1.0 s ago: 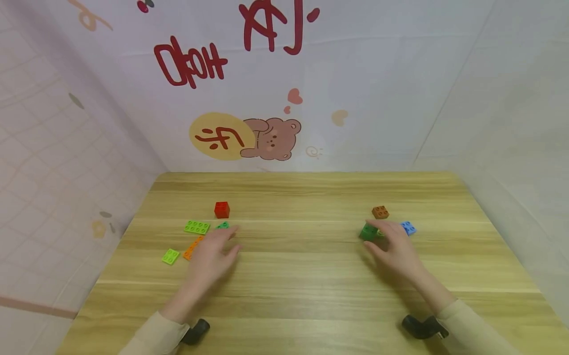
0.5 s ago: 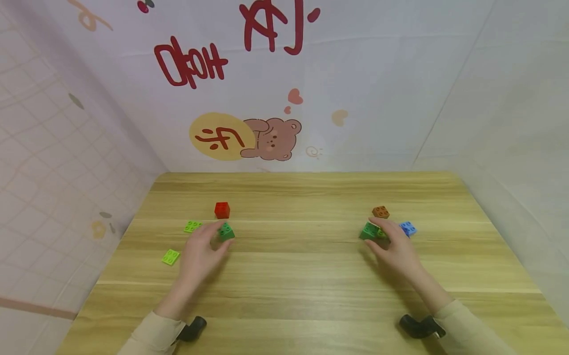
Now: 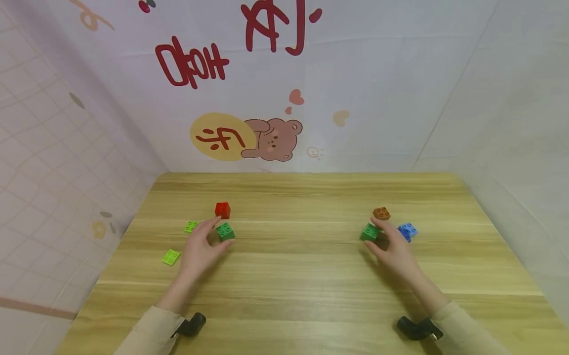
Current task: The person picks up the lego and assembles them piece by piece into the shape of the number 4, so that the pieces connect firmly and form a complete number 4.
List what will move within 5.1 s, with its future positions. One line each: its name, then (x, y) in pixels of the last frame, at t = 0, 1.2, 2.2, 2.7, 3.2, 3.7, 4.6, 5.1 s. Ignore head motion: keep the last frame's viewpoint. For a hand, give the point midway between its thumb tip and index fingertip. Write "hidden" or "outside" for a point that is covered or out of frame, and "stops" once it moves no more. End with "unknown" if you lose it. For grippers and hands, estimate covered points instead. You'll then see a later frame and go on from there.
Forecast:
green square brick: (226, 232) (229, 233) (267, 237) (291, 232) (302, 231) (305, 235) stops
green square brick: (370, 233) (362, 236) (318, 242) (309, 242) (307, 244) stops
left hand: (226, 230) (229, 232) (268, 236) (291, 232) (303, 229) (307, 232) stops
right hand: (371, 232) (365, 236) (320, 243) (311, 242) stops

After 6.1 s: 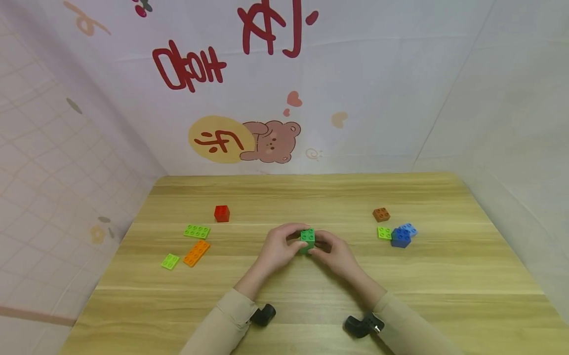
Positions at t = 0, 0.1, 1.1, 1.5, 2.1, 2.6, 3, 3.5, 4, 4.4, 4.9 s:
left hand: (309, 238) (309, 237) (309, 237) (302, 229) (258, 241) (223, 242) (205, 243) (196, 248) (197, 251) stops

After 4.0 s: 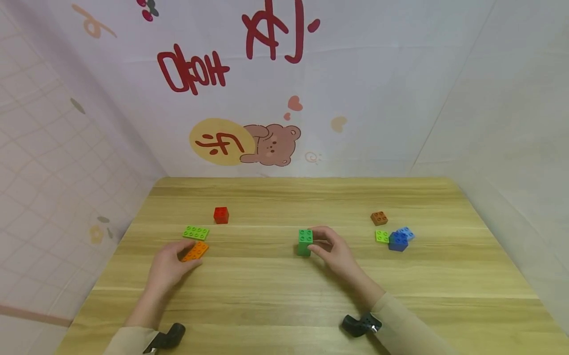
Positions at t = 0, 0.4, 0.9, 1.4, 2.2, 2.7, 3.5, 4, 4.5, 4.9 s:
long orange plate: (196, 252) (197, 252) (201, 250) (214, 243) (255, 241) (285, 234) (300, 233) stops
left hand: (197, 252) (198, 252) (200, 250) (216, 243) (259, 243) (288, 235) (304, 234) stops

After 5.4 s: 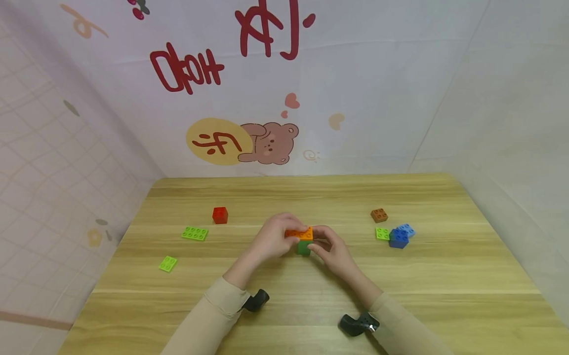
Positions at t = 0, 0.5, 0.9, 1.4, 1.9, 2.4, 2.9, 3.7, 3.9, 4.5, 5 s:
left hand: (304, 235) (304, 236) (304, 237) (304, 236) (304, 235) (304, 236) (297, 228) (247, 232) (235, 230) (201, 226) (192, 228)

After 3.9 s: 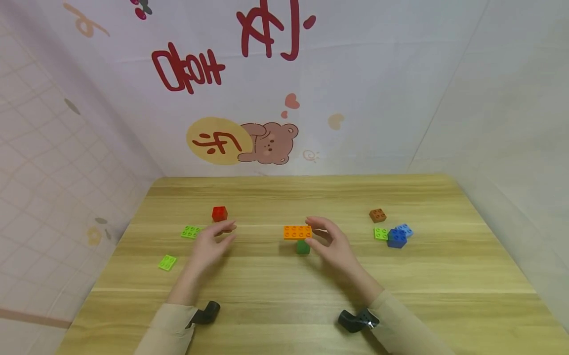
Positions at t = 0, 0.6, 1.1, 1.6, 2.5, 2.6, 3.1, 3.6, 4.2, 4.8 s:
long lime green plate: (192, 232) (192, 232) (192, 232) (195, 232) (195, 234) (196, 235) (198, 237) (215, 236) (251, 233) (275, 228)
left hand: (234, 229) (201, 225) (192, 227) (198, 232) (201, 237) (201, 237) (204, 238) (222, 238) (259, 235) (285, 230)

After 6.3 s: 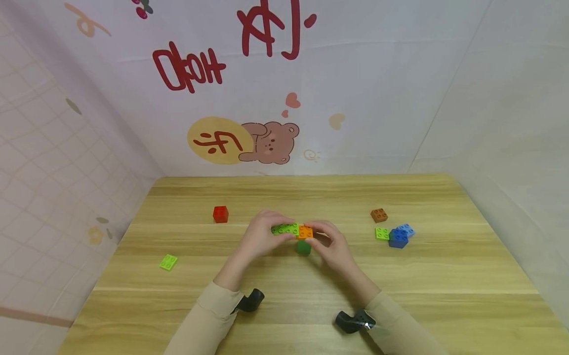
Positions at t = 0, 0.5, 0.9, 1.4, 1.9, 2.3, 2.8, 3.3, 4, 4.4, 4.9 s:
left hand: (296, 231) (296, 231) (296, 230) (296, 230) (296, 230) (296, 231) (296, 230) (296, 230) (279, 225) (252, 232) (202, 239)

